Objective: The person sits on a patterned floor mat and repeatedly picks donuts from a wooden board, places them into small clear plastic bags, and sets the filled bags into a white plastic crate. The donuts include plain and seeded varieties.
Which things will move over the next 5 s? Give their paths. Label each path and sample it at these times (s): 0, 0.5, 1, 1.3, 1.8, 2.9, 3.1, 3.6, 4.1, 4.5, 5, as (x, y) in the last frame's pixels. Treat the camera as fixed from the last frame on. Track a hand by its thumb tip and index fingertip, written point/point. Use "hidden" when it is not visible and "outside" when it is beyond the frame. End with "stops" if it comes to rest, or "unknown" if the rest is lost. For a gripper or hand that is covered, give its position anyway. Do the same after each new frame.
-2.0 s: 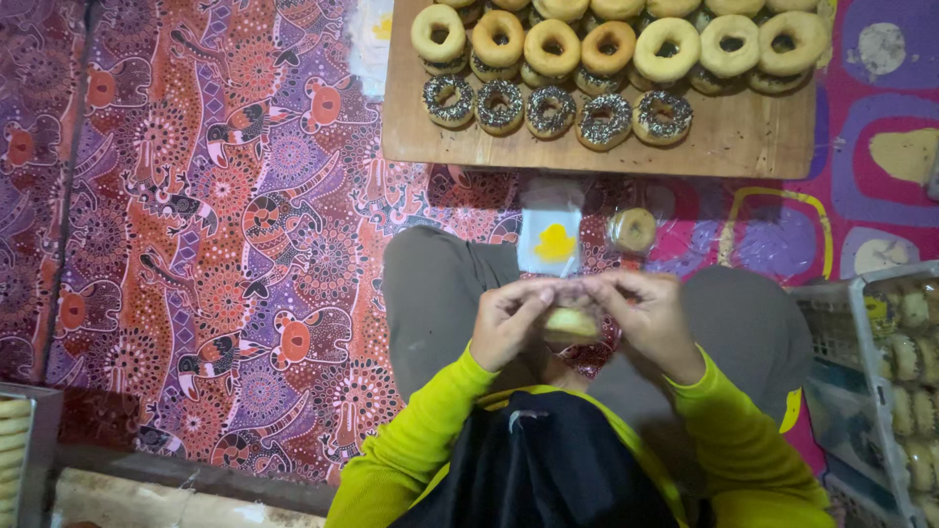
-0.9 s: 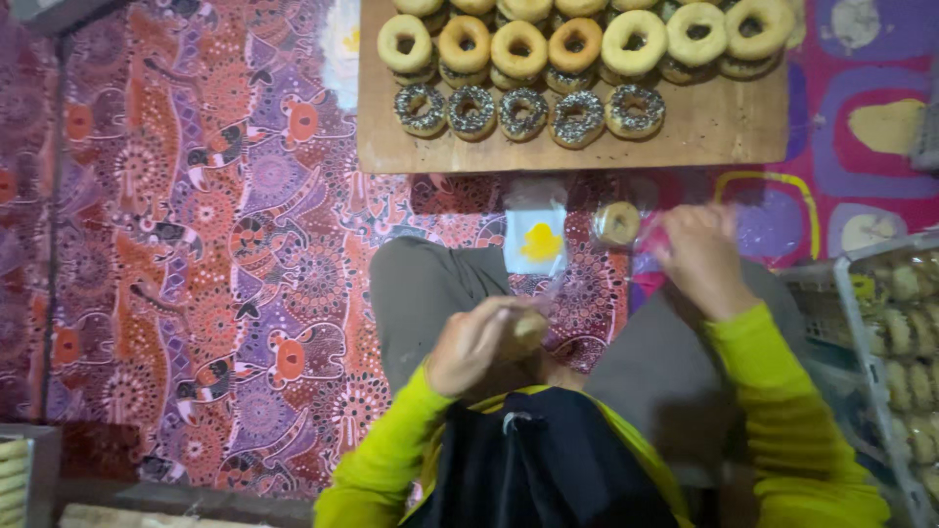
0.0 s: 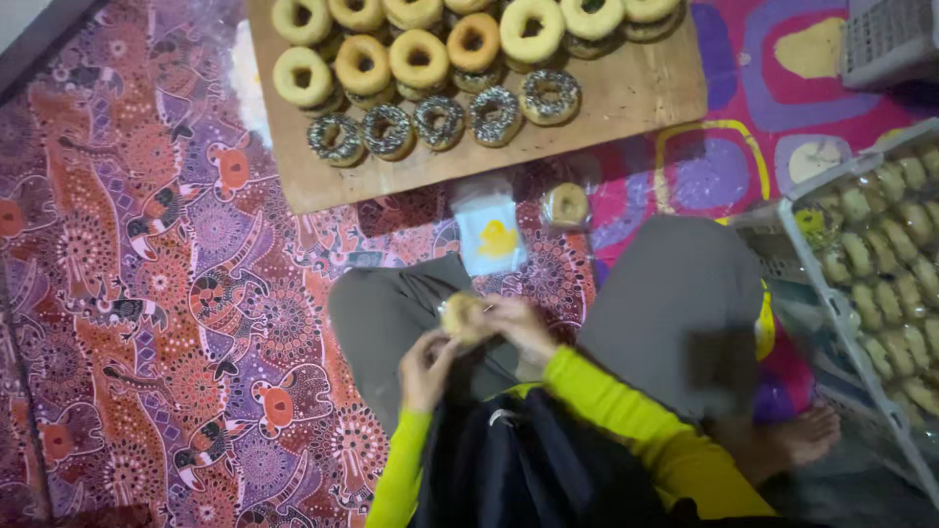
donut in clear bag: (465, 315) (529, 225) (756, 319) outside hidden hidden hidden hidden hidden hidden hidden
stacked donuts in clear bags: (566, 204) (539, 226) (798, 334) outside hidden hidden hidden hidden hidden hidden hidden
chocolate sprinkle donut: (549, 95) (549, 95) (549, 95) (549, 95) (549, 95) (549, 95) (549, 95) (549, 95) (549, 95) (560, 160) (518, 233)
clear bag with yellow logo: hidden hidden hidden hidden hidden hidden hidden (490, 248) (392, 227) (432, 192) (467, 211)
left hand: (456, 341)/(451, 332) (525, 220)/(526, 214) (716, 348)/(694, 268) (638, 317)/(633, 248) (441, 252)/(423, 225) (473, 247)/(453, 209) (472, 244)/(453, 207) (480, 256)/(455, 216) (397, 223)/(414, 207) (422, 192)/(445, 170) (490, 224)/(497, 208)
right hand: (480, 317)/(479, 301) (520, 213)/(517, 195) (744, 361)/(784, 281) outside (861, 227)/(871, 211) (570, 167)/(569, 155) (551, 220)/(549, 218) (448, 229)/(460, 224) (521, 217)/(540, 164) (558, 193)/(640, 104) (530, 268)/(603, 187)

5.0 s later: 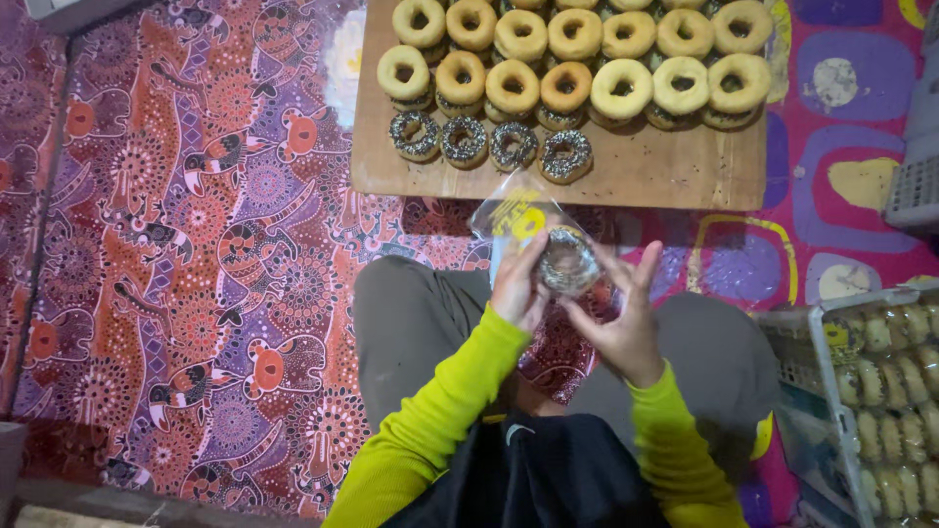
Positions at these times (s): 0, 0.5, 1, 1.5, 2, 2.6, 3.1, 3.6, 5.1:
chocolate sprinkle donut: (566, 261) (553, 295) (524, 394) (528, 384) (469, 345) (424, 315) (604, 258) stops
chocolate sprinkle donut: (565, 155) (565, 155) (565, 155) (565, 155) (565, 155) (565, 155) (565, 155) (565, 155) (558, 342)
clear bag with yellow logo: (528, 227) (546, 285) (533, 381) (529, 378) (471, 343) (424, 315) (604, 258) stops
clear bag with yellow logo: hidden hidden hidden hidden hidden hidden hidden (528, 264) (559, 330)
left hand: (542, 246)/(552, 235) (535, 281)/(547, 270) (528, 361)/(543, 353) (518, 357)/(527, 341) (511, 400)/(523, 387) (412, 332)/(405, 327) (520, 282)/(507, 238) (518, 262)/(497, 226) (553, 306)/(564, 294)
right hand: (567, 296)/(659, 241) (567, 286)/(558, 275) (580, 349)/(572, 328) (534, 370)/(528, 345) (549, 365)/(532, 326) (457, 313)/(457, 313) (556, 234)/(562, 232) (502, 228)/(508, 235) (592, 301)/(581, 276)

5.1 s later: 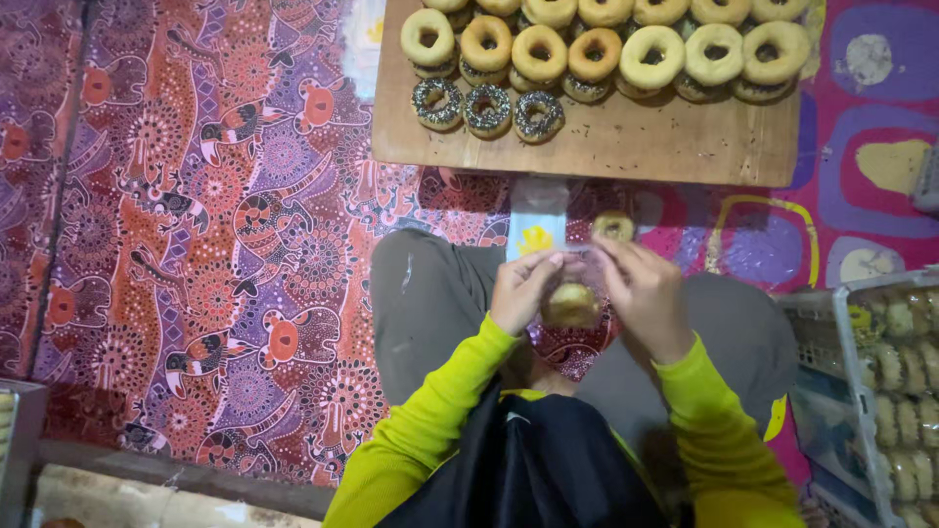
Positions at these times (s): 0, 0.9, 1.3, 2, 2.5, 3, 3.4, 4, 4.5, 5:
chocolate sprinkle donut: (569, 302) (458, 284) (502, 287) (613, 229) stops
chocolate sprinkle donut: (439, 103) (439, 103) (439, 103) (439, 103) (439, 103) (466, 206) (524, 243) (559, 363) (499, 329) (555, 245)
clear bag with yellow logo: (571, 290) (459, 285) (502, 291) (614, 230) stops
clear bag with yellow logo: hidden hidden hidden (530, 236) (382, 210) (434, 184) (514, 228) (559, 362) (498, 328) (555, 244)
left hand: (564, 269)/(575, 259) (432, 299)/(434, 299) (476, 314)/(467, 287) (522, 254)/(506, 211) (373, 214)/(392, 198) (428, 198)/(437, 184) (505, 222)/(493, 210) (560, 339)/(568, 326) (476, 304)/(481, 305) (495, 302)/(484, 275)
right hand: (605, 262)/(595, 236) (490, 282)/(486, 279) (531, 282)/(535, 270) (508, 214)/(516, 198) (449, 174)/(466, 120) (479, 234)/(526, 152) (544, 240)/(540, 214) (644, 270)/(639, 239) (518, 294)/(509, 290) (563, 264)/(575, 251)

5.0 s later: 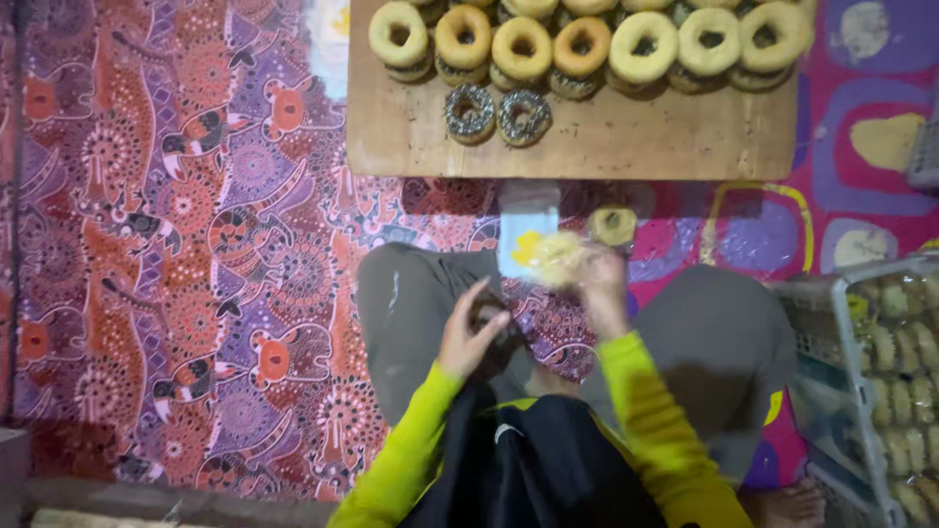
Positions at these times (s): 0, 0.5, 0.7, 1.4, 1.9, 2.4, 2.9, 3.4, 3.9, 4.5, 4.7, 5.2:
chocolate sprinkle donut: (558, 258) (630, 251) stops
chocolate sprinkle donut: (469, 113) (469, 113) (469, 113) (486, 239) (490, 248) (555, 358) (572, 344) (608, 368) (521, 329) (444, 296) (469, 338) (605, 296)
clear bag with yellow logo: (558, 258) (627, 251) stops
clear bag with yellow logo: hidden (547, 266) (541, 260) (451, 230) (502, 251) (554, 342) (579, 325) (605, 352) (609, 415) (446, 301) (469, 339) (600, 298)
left hand: (497, 318)/(484, 289) (531, 273)/(517, 225) (525, 238)/(498, 208) (426, 219)/(452, 196) (502, 243)/(499, 227) (532, 292)/(554, 287) (578, 355)/(580, 302) (595, 332)/(600, 299) (593, 424)/(619, 412) (426, 343)/(423, 340) (463, 360)/(458, 347) (588, 293)/(584, 288)
right hand: (566, 273)/(578, 257) (512, 236)/(519, 231) (510, 248)/(525, 235) (482, 257)/(541, 154) (529, 286)/(556, 240) (601, 335)/(577, 305) (655, 297)/(650, 277) (618, 327)/(613, 314) (653, 358)/(630, 306) (485, 312)/(480, 310) (503, 333)/(499, 321) (654, 337)/(657, 296)

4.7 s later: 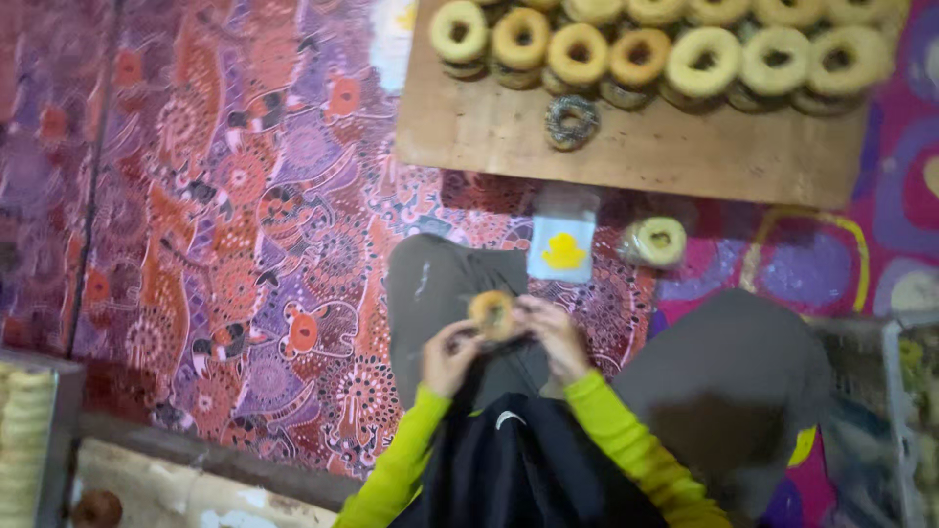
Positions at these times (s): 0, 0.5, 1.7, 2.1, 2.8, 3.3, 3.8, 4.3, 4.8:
chocolate sprinkle donut: (494, 314) (623, 286) outside hidden hidden hidden hidden hidden hidden
pale donut with sprinkled side: (458, 29) (458, 29) (458, 29) (458, 29) (458, 29) (431, 5) (522, 238) (572, 247) (560, 423)
clear bag with yellow logo: (494, 315) (632, 290) outside hidden hidden hidden hidden hidden hidden
clear bag with yellow logo: hidden hidden hidden hidden (533, 226) (418, 177) (520, 206) (574, 245) (582, 382)
left hand: (486, 334)/(482, 321) (619, 283)/(616, 278) (656, 298)/(673, 315) (512, 224)/(510, 210) (513, 217)/(488, 197) (403, 175)/(431, 164) (515, 192)/(514, 162) (577, 244)/(588, 219) (578, 352)/(588, 343)
right hand: (528, 314)/(526, 302) (683, 335)/(692, 294) outside unknown

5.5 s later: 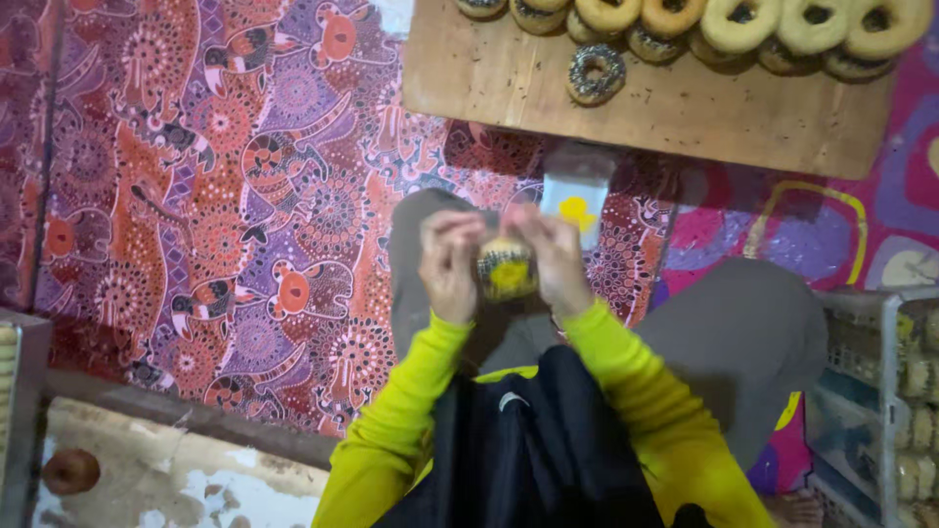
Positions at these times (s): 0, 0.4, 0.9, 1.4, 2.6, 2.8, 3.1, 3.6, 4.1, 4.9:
pale donut with sprinkled side: (505, 268) (499, 264) (661, 208) stops
golden donut with sprinkled side: outside outside outside outside (623, 245) (647, 256) (657, 268) (625, 385) (576, 335) (675, 202)
clear bag with yellow logo: (505, 268) (499, 269) (661, 208) stops
clear bag with yellow logo: hidden hidden hidden (580, 219) (596, 192) (621, 207) (634, 251) (624, 351) (556, 329) (668, 206)
left hand: (461, 249)/(474, 242) (481, 284)/(477, 271) (571, 197)/(547, 168) (557, 207)/(537, 162) (608, 202)/(587, 154) (637, 218)/(641, 185) (624, 256)/(607, 211) (621, 350)/(625, 340) (537, 283)/(552, 283) (575, 221)/(561, 178)
right hand: (528, 224)/(513, 229) (520, 263)/(525, 249) (598, 192)/(607, 187) (560, 188)/(567, 188) (662, 241)/(654, 215) (666, 267)/(673, 220) (652, 275)/(653, 263) (661, 341)/(664, 321) (570, 301)/(557, 290) (669, 195)/(685, 183)

